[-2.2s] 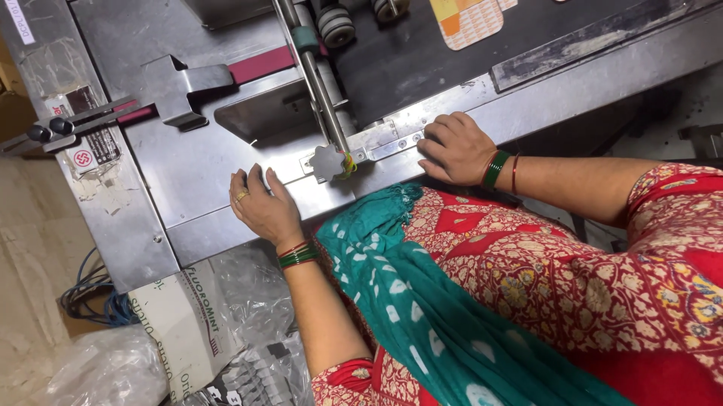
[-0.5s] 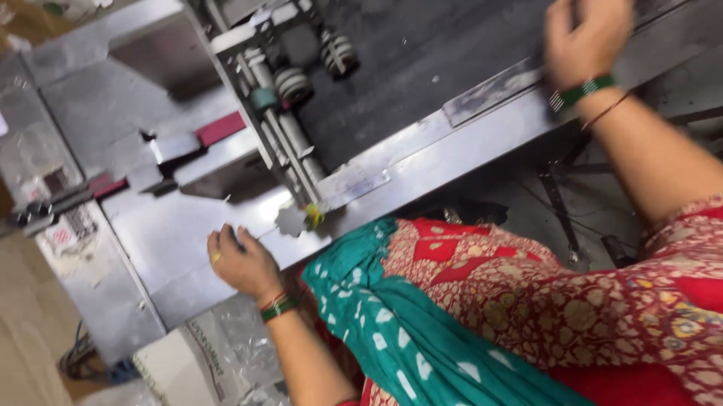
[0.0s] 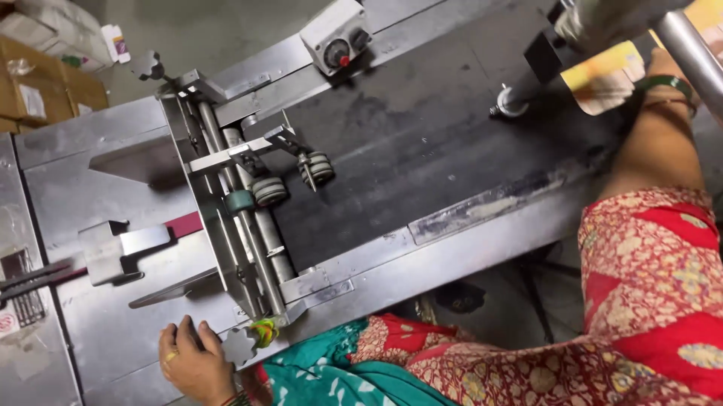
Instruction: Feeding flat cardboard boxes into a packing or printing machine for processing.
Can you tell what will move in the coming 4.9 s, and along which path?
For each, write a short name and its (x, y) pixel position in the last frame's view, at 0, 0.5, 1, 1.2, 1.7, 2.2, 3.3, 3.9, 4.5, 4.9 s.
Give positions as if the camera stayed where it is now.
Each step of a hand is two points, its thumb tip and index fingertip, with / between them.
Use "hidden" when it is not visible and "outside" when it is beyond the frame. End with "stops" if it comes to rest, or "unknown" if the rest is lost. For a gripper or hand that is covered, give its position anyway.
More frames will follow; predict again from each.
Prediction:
single flat orange and yellow carton: hidden hidden (605, 136) (539, 229) (209, 381) outside outside stops
left hand: (201, 325)/(185, 323) (203, 325)/(186, 325) (203, 340)/(183, 333) (200, 361)/(176, 353) outside outside (89, 322)/(104, 311) outside outside outside

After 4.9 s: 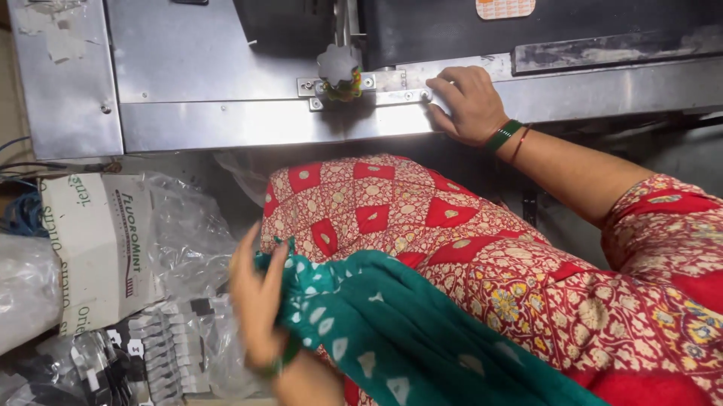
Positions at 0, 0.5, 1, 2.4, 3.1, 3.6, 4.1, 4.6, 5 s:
left hand: (283, 250)/(255, 229) (290, 225)/(274, 219) (287, 220)/(296, 223) (312, 188)/(306, 183) (301, 194)/(298, 181) (319, 198)/(316, 181) (307, 192)/(302, 179) (276, 228)/(260, 205) (233, 269)/(210, 265)
right hand: (433, 107)/(432, 82) (431, 99)/(438, 87) (435, 101)/(442, 90) (326, 209)/(316, 212) (320, 208)/(310, 209) (322, 198)/(309, 199) (318, 213)/(307, 215) (313, 214)/(297, 219) (305, 215)/(292, 220)

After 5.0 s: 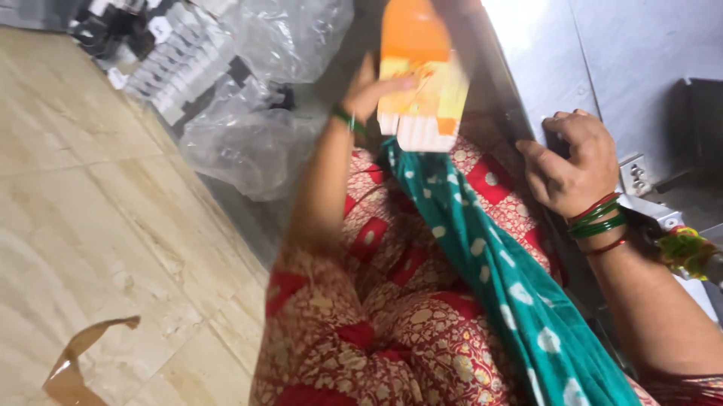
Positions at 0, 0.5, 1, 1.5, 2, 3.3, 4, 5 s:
stack of flat orange and yellow cartons: (420, 77) (439, 150) (458, 164) (495, 174) (479, 169) (438, 106) (511, 109) (531, 131)
thin red rubber band: hidden (401, 180) (417, 178) (530, 149) (517, 193) (681, 102) hidden hidden
left hand: (410, 85)/(395, 52) (376, 165)/(411, 134) (396, 167)/(428, 145) (445, 161)/(457, 169) (425, 167)/(441, 169) (404, 120)/(418, 119) (475, 137)/(482, 116) (491, 133)/(517, 117)
right hand: (529, 154)/(528, 145) (503, 124)/(503, 106) (561, 152)/(540, 159) (595, 94)/(577, 105) (602, 180)/(591, 179) (650, 121)/(707, 77) (542, 159)/(584, 77) (561, 157)/(549, 174)

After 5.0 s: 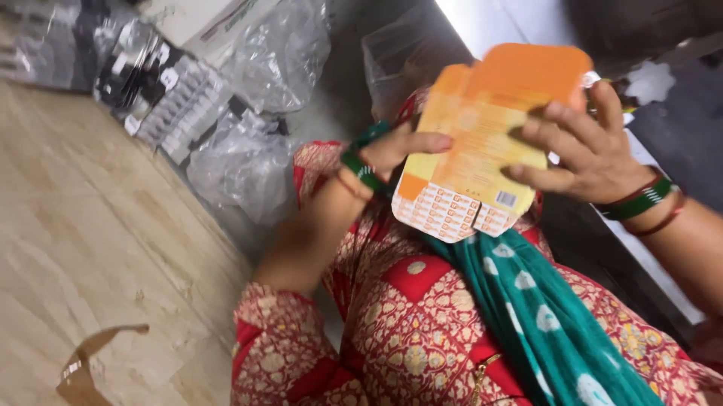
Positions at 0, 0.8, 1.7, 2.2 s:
stack of flat orange and yellow cartons: (486, 141) (546, 17) (513, 24) (555, 22)
left hand: (449, 149)/(475, 129) (555, 30)/(458, 30) (543, 86)/(489, 53) (494, 86)/(491, 64)
right hand: (520, 160)/(506, 178) (636, 152)/(722, 123) outside (575, 56)/(583, 7)

